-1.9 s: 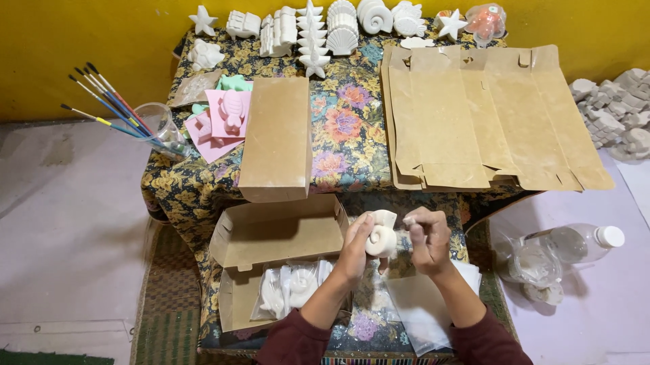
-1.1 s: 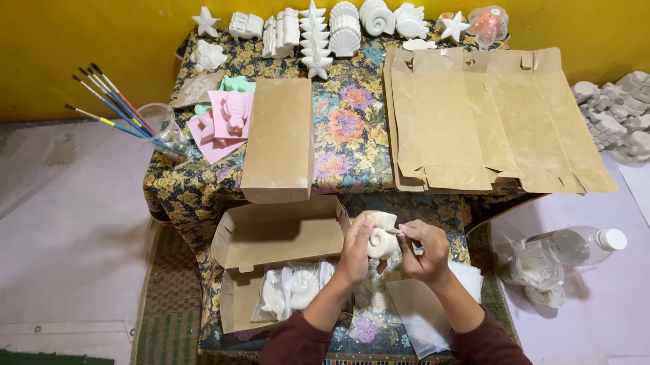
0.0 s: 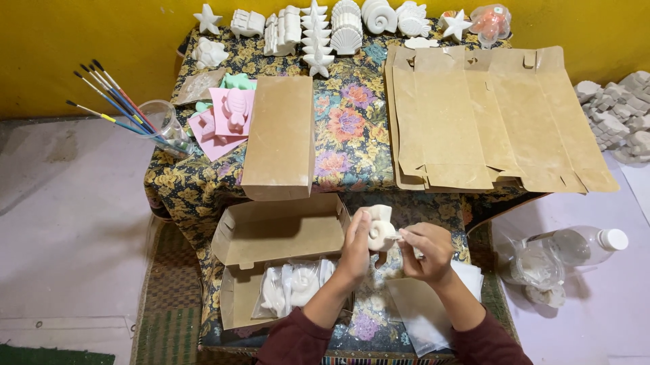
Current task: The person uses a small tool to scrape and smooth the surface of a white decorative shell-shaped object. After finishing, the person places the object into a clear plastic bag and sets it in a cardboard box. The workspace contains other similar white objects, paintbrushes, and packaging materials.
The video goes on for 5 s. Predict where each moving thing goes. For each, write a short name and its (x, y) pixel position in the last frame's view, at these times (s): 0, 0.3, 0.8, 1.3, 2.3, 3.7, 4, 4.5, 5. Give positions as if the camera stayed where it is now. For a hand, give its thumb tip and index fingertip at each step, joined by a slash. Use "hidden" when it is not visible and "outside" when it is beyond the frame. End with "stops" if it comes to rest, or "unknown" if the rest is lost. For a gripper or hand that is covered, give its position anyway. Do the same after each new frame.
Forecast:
small scraping tool: (402, 237) (406, 245) (413, 222) (396, 235) (401, 229) (413, 242) (413, 225) (384, 241) (380, 241)
left hand: (363, 214)/(378, 215) (368, 208)/(378, 206) (378, 222)/(386, 218) (367, 213)/(376, 214) (370, 213)/(370, 217) (377, 216)/(380, 218) (372, 215)/(386, 208) (360, 211)/(372, 205) (355, 210)/(365, 204)
right hand: (399, 238)/(398, 236) (382, 249)/(398, 236) (418, 223)/(417, 221) (393, 235)/(392, 233) (401, 231)/(398, 230) (387, 247)/(403, 215) (419, 232)/(412, 211) (385, 245)/(383, 242) (381, 245)/(380, 245)

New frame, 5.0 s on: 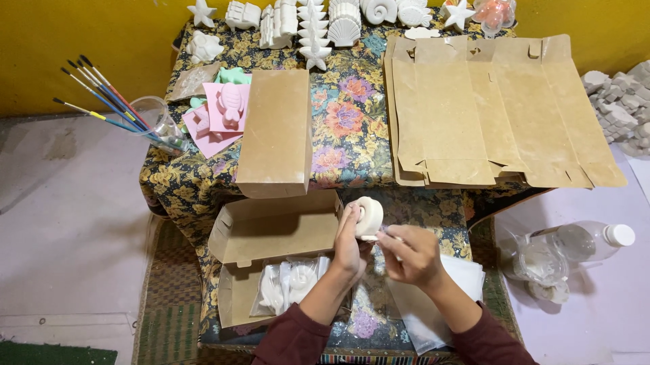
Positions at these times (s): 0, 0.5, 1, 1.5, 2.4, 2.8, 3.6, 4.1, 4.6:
white spiral shell cast: (369, 218) (371, 220) (383, 232) (381, 219) (376, 221) (373, 217) (378, 218) (379, 219) (379, 229)
small scraping tool: (379, 238) (379, 240) (400, 216) (407, 227) (397, 223) (400, 235) (398, 232) (399, 228) (400, 233)
left hand: (353, 206)/(364, 201) (358, 209)/(367, 205) (373, 219)/(382, 218) (374, 210)/(381, 203) (364, 207)/(379, 209) (362, 203)/(380, 214) (363, 208)/(386, 220) (363, 209)/(386, 212) (373, 218)/(388, 225)
right hand: (381, 243)/(379, 242) (383, 242)/(380, 243) (401, 214)/(399, 213) (375, 244)/(385, 200) (398, 223)/(395, 223) (393, 236)/(387, 236) (399, 229)/(396, 232) (402, 226)/(396, 228) (404, 230)/(400, 231)

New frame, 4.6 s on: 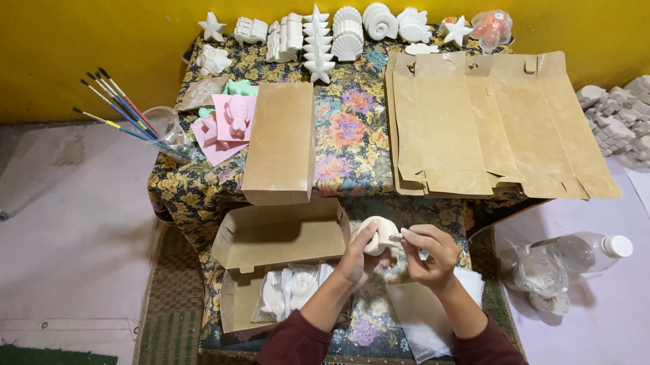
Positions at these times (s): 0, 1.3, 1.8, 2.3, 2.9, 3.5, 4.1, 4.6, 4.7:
small scraping tool: (400, 238) (404, 236) (399, 245) (402, 218) (402, 225) (397, 229) (388, 241) (394, 238) (396, 240)
left hand: (374, 224)/(388, 231) (375, 226)/(386, 232) (365, 216)/(381, 222) (366, 216)/(383, 213) (373, 218)/(387, 217) (371, 217)/(383, 217) (360, 214)/(373, 212) (363, 214)/(377, 211) (366, 214)/(377, 212)
right hand: (404, 235)/(400, 236) (405, 231)/(402, 232) (392, 251)/(398, 239) (409, 222)/(406, 220) (411, 224)/(403, 223) (404, 227)/(397, 229) (394, 237)/(391, 243) (381, 253)/(394, 234) (382, 243)/(393, 233)

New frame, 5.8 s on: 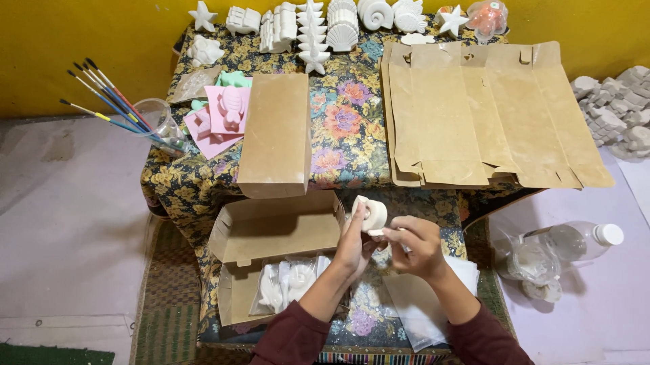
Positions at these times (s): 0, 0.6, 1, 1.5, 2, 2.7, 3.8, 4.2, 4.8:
white spiral shell cast: (371, 216) (374, 220) (380, 240) (387, 212) (384, 229) (374, 220) (376, 216) (374, 213) (375, 230)
small scraping tool: (383, 233) (394, 233) (394, 227) (410, 230) (406, 213) (394, 221) (396, 222) (382, 236) (391, 234)
left hand: (361, 201)/(373, 213) (368, 207)/(376, 218) (377, 230)/(387, 229) (368, 212)/(384, 200) (374, 212)/(387, 212) (365, 206)/(377, 208) (377, 214)/(373, 202) (368, 212)/(372, 207) (374, 230)/(365, 205)
right hand: (385, 232)/(383, 235) (397, 228)/(393, 233) (393, 222)/(393, 222) (387, 238)/(404, 188) (417, 213)/(409, 204) (397, 219)/(396, 226) (400, 220)/(398, 223) (384, 234)/(385, 240) (400, 210)/(394, 204)

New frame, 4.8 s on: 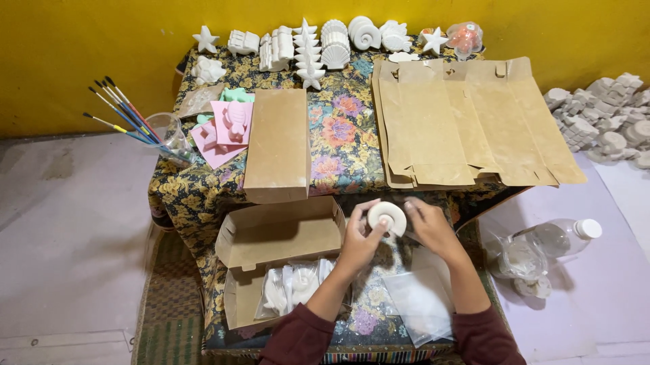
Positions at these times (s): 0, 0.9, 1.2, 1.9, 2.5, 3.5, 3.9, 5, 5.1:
white spiral shell cast: (387, 219) (375, 246) (385, 236) stops
small scraping tool: (400, 226) (414, 222) stops
clear plastic bag: (418, 306) (418, 306) (414, 285) (426, 277) (382, 247) (384, 279) (397, 280) (332, 263) (320, 262)
left hand: (384, 222)/(375, 200) (363, 289)/(365, 279) (372, 294)/(370, 281) (438, 330)/(424, 269) (387, 257)/(395, 257) (388, 279)/(389, 278) (392, 280)/(393, 272) (323, 257)/(321, 256) (304, 249)/(304, 250)
right hand: (407, 204)/(401, 199) (377, 252)/(373, 228) (415, 267)/(417, 246) (451, 279)/(460, 291) (445, 287)/(449, 256) (458, 291)/(461, 282) (431, 299)/(428, 301) (389, 254)/(397, 236) (390, 242)/(406, 225)

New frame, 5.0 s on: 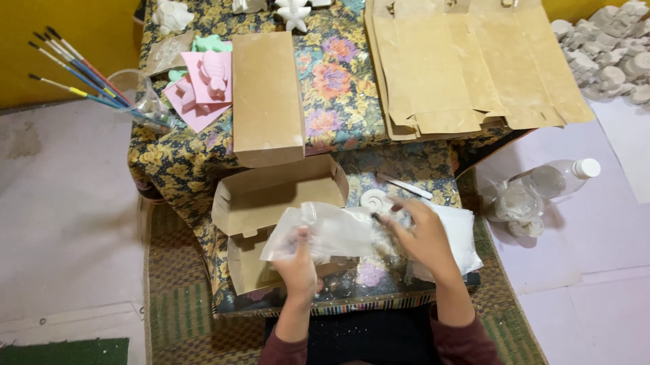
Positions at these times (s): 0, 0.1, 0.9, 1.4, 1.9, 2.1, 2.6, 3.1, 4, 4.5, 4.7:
white spiral shell cast: (375, 203) (375, 203) (393, 215) (380, 240) (384, 239) (391, 227) (388, 238) (379, 233) (412, 214) (394, 248) (382, 235)
clear plastic bag: (323, 233) (311, 233) (317, 234) (336, 238) (341, 240) (353, 236) (361, 236) (373, 239) (382, 224) (393, 249) (383, 236)
left hand: (314, 229)/(311, 227) (293, 223)/(292, 223) (296, 232)/(296, 230) (322, 234)/(322, 230) (340, 239)/(351, 226) (342, 236)/(356, 235) (347, 238)/(364, 228) (394, 249)/(387, 234) (315, 251)/(359, 217) (381, 239)/(389, 239) (367, 227)/(375, 223)
right hand: (380, 219)/(387, 200) (380, 207)/(395, 188) (393, 225)/(405, 212) (386, 248)/(395, 233) (393, 248)/(390, 221) (401, 229)/(401, 216) (394, 246)/(387, 228) (390, 242)/(386, 223) (437, 189)/(418, 210) (394, 194)/(392, 199) (405, 204)/(400, 187)

